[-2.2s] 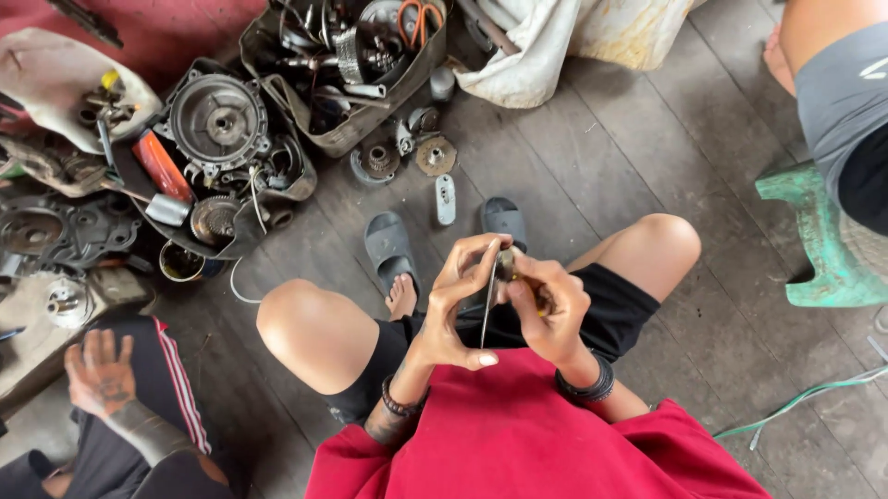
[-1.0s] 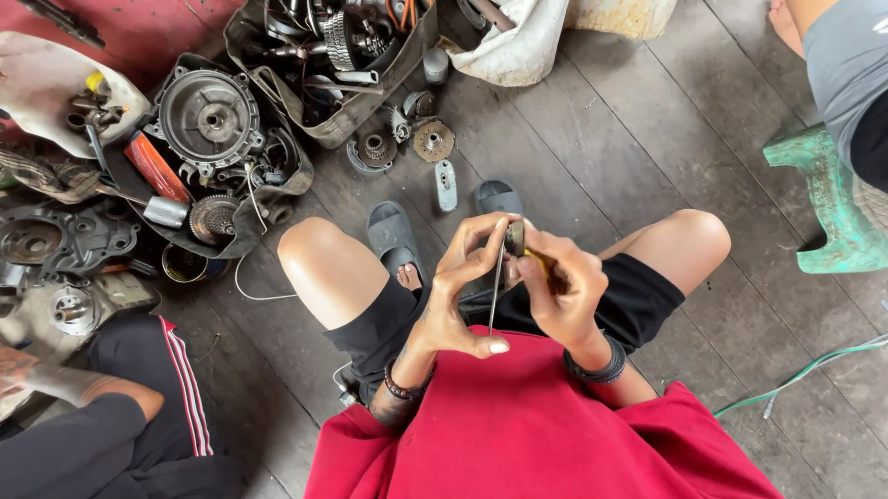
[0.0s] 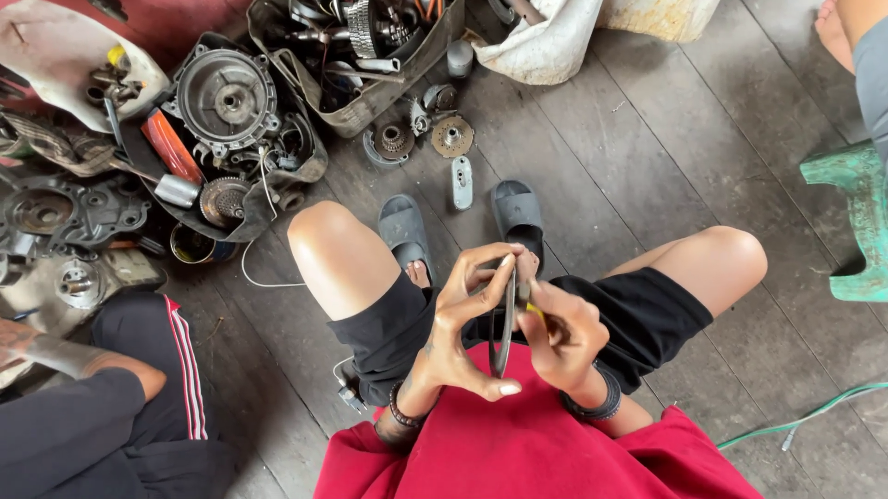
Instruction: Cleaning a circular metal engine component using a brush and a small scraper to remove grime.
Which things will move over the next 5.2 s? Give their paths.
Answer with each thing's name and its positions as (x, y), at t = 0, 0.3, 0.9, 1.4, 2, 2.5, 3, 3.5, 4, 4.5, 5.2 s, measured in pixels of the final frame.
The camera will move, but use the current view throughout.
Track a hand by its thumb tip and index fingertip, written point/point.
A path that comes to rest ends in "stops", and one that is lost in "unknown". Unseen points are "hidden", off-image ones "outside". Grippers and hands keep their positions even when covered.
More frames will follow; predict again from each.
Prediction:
flat metal ring plate: (504, 319) (504, 317) (489, 299) (500, 310) (500, 313) (498, 314) (497, 316) (497, 317) (503, 314) (497, 307) (508, 314)
yellow-handled wire brush: (531, 308) (536, 314) (551, 275) (553, 292) (545, 302) (535, 310) (536, 312) (539, 307) (543, 297) (544, 300) (537, 315)
left hand: (524, 400)/(513, 258) (521, 399)/(514, 256) (464, 371)/(512, 257) (490, 371)/(529, 255) (486, 381)/(530, 261) (486, 383)/(526, 259) (491, 385)/(524, 256) (490, 388)/(522, 260) (502, 381)/(520, 256) (481, 374)/(516, 250) (521, 385)/(521, 255)
right hand: (524, 312)/(532, 291) (525, 315)/(531, 294) (542, 266)/(539, 233) (538, 279)/(544, 280) (533, 295)/(536, 293) (522, 303)/(526, 303) (522, 305)/(527, 303) (521, 300)/(526, 298) (529, 284)/(530, 283) (554, 273)/(551, 256) (545, 291)/(547, 274)

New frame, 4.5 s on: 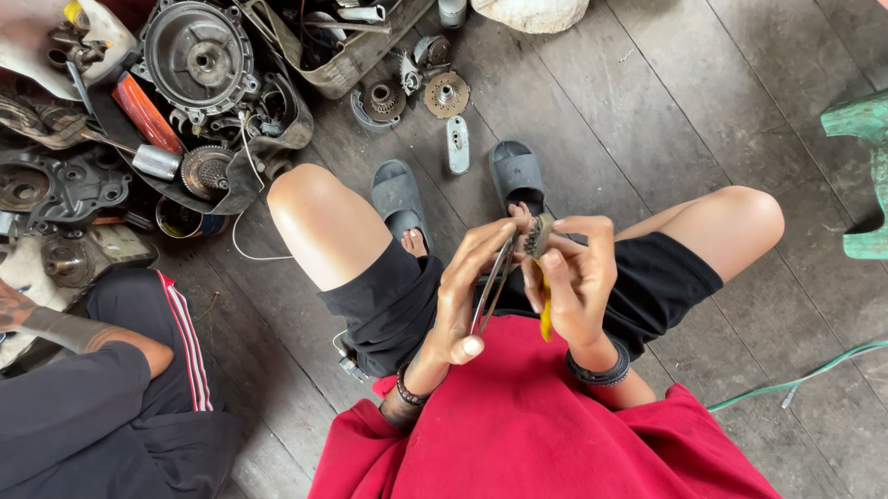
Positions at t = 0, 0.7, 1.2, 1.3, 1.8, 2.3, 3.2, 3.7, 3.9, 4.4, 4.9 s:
yellow-handled wire brush: (542, 277) (536, 293) (531, 301) (535, 292) (525, 300) (532, 290) (538, 282) (528, 312) (536, 289) (528, 310) (530, 299)
left hand: (475, 358)/(513, 224) (518, 369)/(518, 230) (509, 366)/(510, 232) (510, 367)/(512, 230) (500, 356)/(505, 228) (503, 362)/(504, 233) (508, 372)/(509, 246) (497, 367)/(510, 237) stops
right hand: (554, 248)/(551, 230) (544, 267)/(546, 249) (534, 278)/(537, 260) (540, 267)/(540, 248) (522, 276)/(522, 263) (526, 266)/(526, 248) (529, 269)/(535, 248) (509, 307)/(520, 294) (511, 284)/(529, 266) (510, 304)/(524, 294) (510, 295)/(526, 281)

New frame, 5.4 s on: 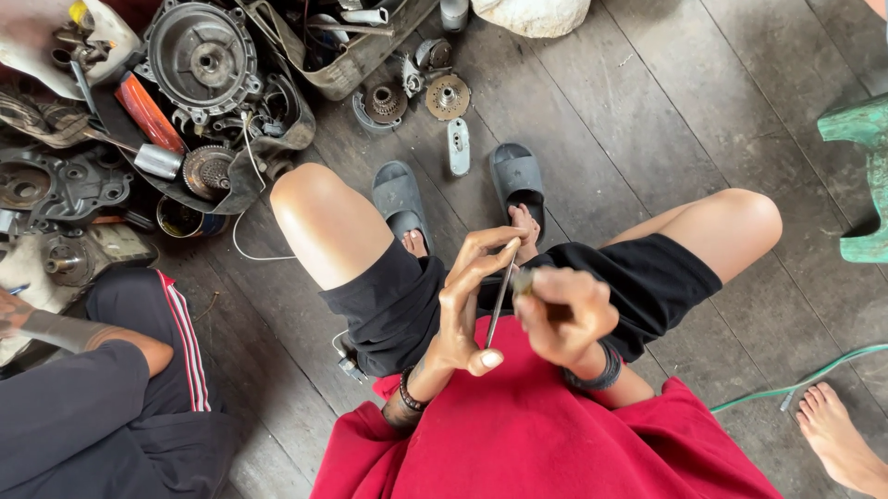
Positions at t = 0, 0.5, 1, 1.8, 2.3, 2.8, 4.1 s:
yellow-handled wire brush: (537, 299) (528, 315) (541, 287) (530, 321) (544, 295) (537, 300) (534, 299)
right hand: (518, 294)/(529, 281) (511, 311)/(520, 300) (523, 279)/(535, 264) (514, 314)/(522, 305) (519, 288)/(531, 269) (514, 295)/(525, 277) (512, 296)/(522, 280)

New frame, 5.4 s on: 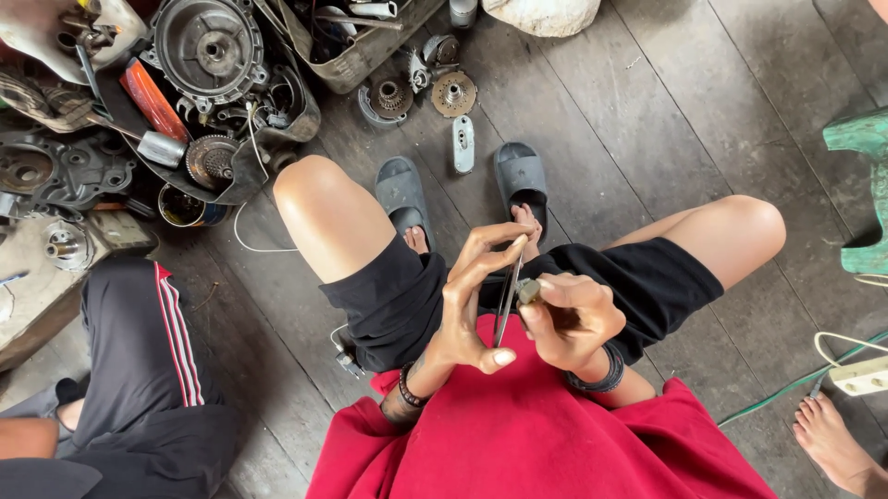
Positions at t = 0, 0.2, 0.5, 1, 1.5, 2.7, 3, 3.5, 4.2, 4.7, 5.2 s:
flat metal ring plate: (506, 297) (507, 296) (506, 296) (509, 298) (504, 298) (503, 272) (503, 266) (527, 276) (556, 241) (509, 234) (445, 204)
yellow-handled wire brush: (542, 308) (541, 299) (539, 302) (545, 282) (536, 302) (583, 271) (586, 266) (595, 282) (609, 265) (570, 258) (543, 271)
left hand: (520, 366)/(531, 236) (512, 368)/(530, 235) (511, 367)/(527, 236) (519, 372)/(525, 240) (508, 371)/(523, 240) (434, 288)/(527, 211) (440, 260)/(499, 214) (496, 251)/(485, 222) (485, 307)/(606, 130) (456, 307)/(552, 115) (382, 271)/(450, 97)
right hand: (525, 301)/(537, 290) (516, 294)/(530, 278) (522, 298)/(537, 283) (526, 276)/(542, 264) (519, 297)/(532, 285) (606, 239)/(606, 213) (603, 246)/(601, 200) (575, 268)/(572, 277) (613, 249)/(605, 229) (624, 278)/(574, 205) (548, 259)/(571, 239)

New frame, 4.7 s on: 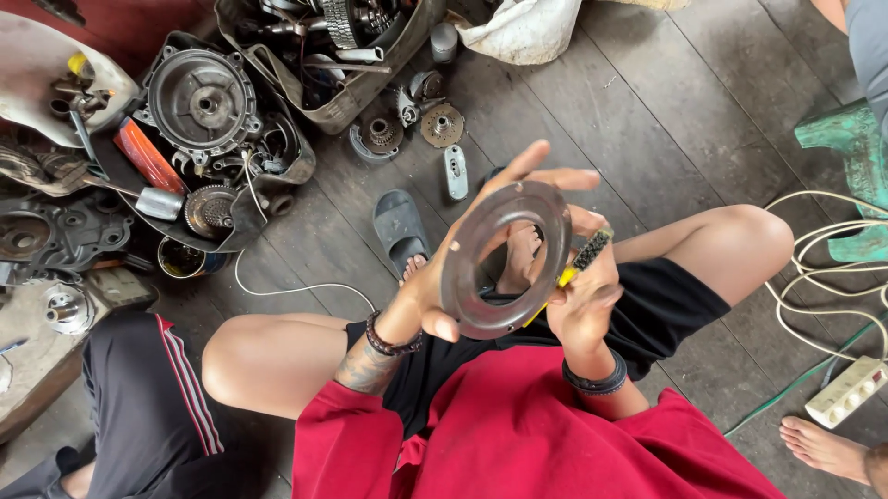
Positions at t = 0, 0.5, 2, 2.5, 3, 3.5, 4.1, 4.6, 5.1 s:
flat metal ring plate: (506, 259) (444, 237) (491, 198) (499, 191) (515, 198) (497, 194) (505, 210) (506, 211) (494, 211)
yellow-handled wire brush: (566, 277) (541, 292) (549, 285) (548, 262) (557, 263) (557, 271) (558, 274) (545, 289) (529, 297)
left hand: (462, 337)/(540, 147) (387, 307)/(443, 136) (454, 247)/(512, 96) (466, 231)/(526, 97) (461, 216)/(557, 106) (448, 227)/(533, 99) (453, 241)/(549, 127) (452, 223)/(535, 133) (441, 231)/(513, 140)
right hand: (620, 294)/(566, 226) (545, 280)/(566, 260) (537, 278)/(539, 258) (544, 265)/(554, 230) (553, 262)/(550, 251) (556, 266)/(545, 289) (559, 265)/(545, 288) (534, 288)/(540, 309) (519, 294)/(535, 315)

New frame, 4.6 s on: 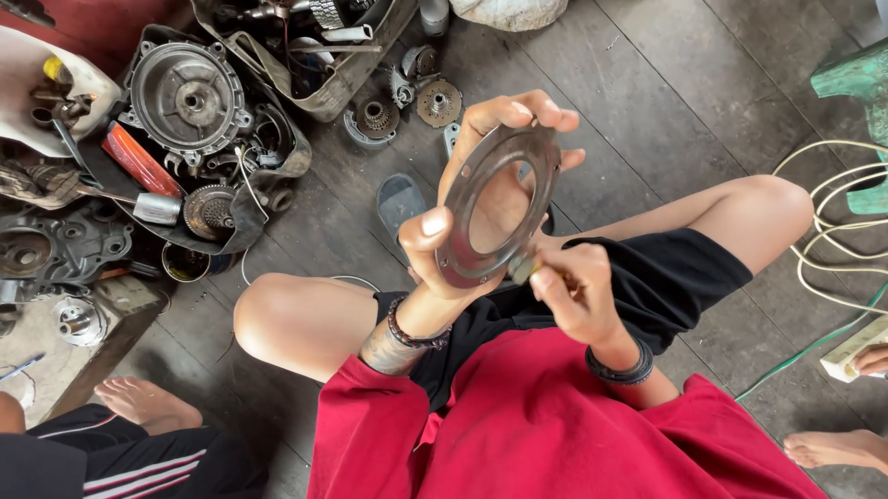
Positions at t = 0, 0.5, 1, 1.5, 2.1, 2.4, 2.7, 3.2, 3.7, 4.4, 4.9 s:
flat metal ring plate: (498, 207) (485, 208) (477, 220) (495, 229) (531, 220) (511, 224) (501, 234) (500, 235) (474, 225) (467, 244) (468, 239)
yellow-handled wire brush: (548, 276) (532, 286) (539, 278) (552, 261) (593, 215) (589, 219) (570, 239) (547, 270) (541, 267) (547, 268) (539, 275)
left hand: (441, 223)/(524, 118) (430, 233)/(500, 128) (409, 253)/(477, 146) (469, 263)/(536, 159) (532, 234)/(591, 159) (506, 235)/(567, 146) (490, 253)/(553, 153) (485, 243)/(531, 149) (423, 223)/(484, 143) (419, 264)/(474, 172) (421, 247)/(481, 162)
right hand: (536, 276)/(545, 297) (521, 284)/(540, 304) (530, 279)/(549, 299) (542, 259)/(564, 282) (562, 232)/(582, 230) (554, 231)/(578, 235) (543, 244)/(559, 241) (525, 274)/(543, 280) (526, 266)/(551, 284) (530, 265)/(548, 280) (523, 276)/(545, 292)

